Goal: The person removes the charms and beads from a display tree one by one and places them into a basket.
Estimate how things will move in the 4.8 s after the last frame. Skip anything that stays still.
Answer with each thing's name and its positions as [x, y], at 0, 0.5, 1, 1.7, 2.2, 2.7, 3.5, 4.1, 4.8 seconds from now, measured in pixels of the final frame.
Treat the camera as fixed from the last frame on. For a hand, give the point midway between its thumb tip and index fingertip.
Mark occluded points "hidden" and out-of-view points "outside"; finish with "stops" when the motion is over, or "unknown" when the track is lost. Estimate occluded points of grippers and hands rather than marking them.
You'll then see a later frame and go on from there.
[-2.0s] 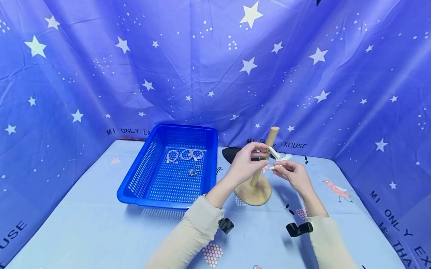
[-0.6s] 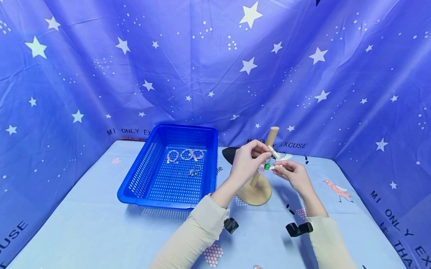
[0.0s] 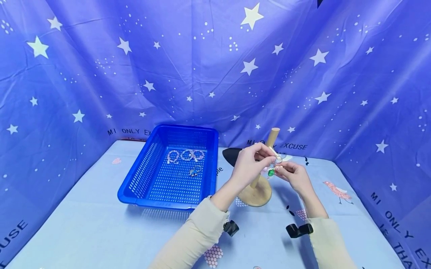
green and white charm keychain: [271, 173] [271, 175] [265, 172] [249, 163] [235, 158] [219, 150] [197, 139] [190, 148] [185, 169]
left hand: [279, 157] [280, 158] [274, 156] [256, 148] [240, 142] [223, 134] [198, 125] [193, 136] [191, 163]

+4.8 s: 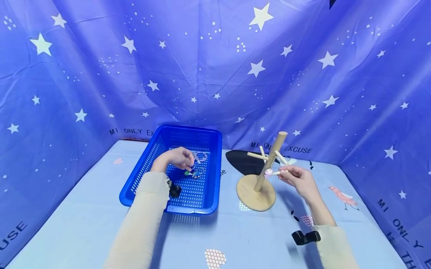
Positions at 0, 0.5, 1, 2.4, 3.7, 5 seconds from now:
left hand: [194, 165] [192, 167] [192, 166] [207, 144] [242, 140] [277, 160]

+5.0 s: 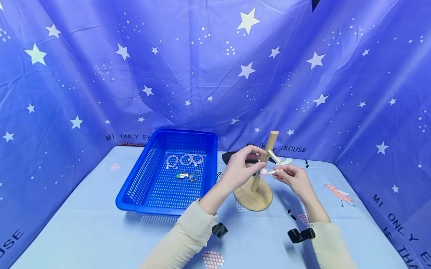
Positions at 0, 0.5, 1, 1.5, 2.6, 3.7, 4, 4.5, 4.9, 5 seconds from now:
pink charm keychain: [263, 172] [265, 173] [267, 173] [268, 177] [269, 184] [252, 176] [244, 170] [225, 156] [210, 149] [207, 149]
left hand: [269, 159] [274, 157] [275, 155] [276, 157] [280, 162] [259, 153] [250, 146] [227, 131] [212, 126] [207, 127]

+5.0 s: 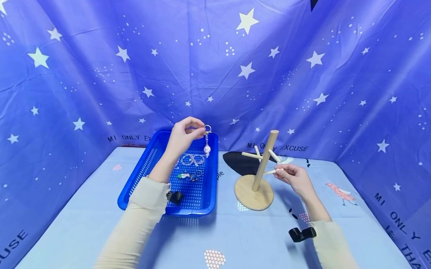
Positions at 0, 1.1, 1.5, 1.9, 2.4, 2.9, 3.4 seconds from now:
pink charm keychain: [207, 149] [181, 162] [179, 167] [176, 172] [169, 185] [173, 180] [174, 180]
left hand: [207, 127] [182, 147] [181, 153] [180, 164] [174, 171] stops

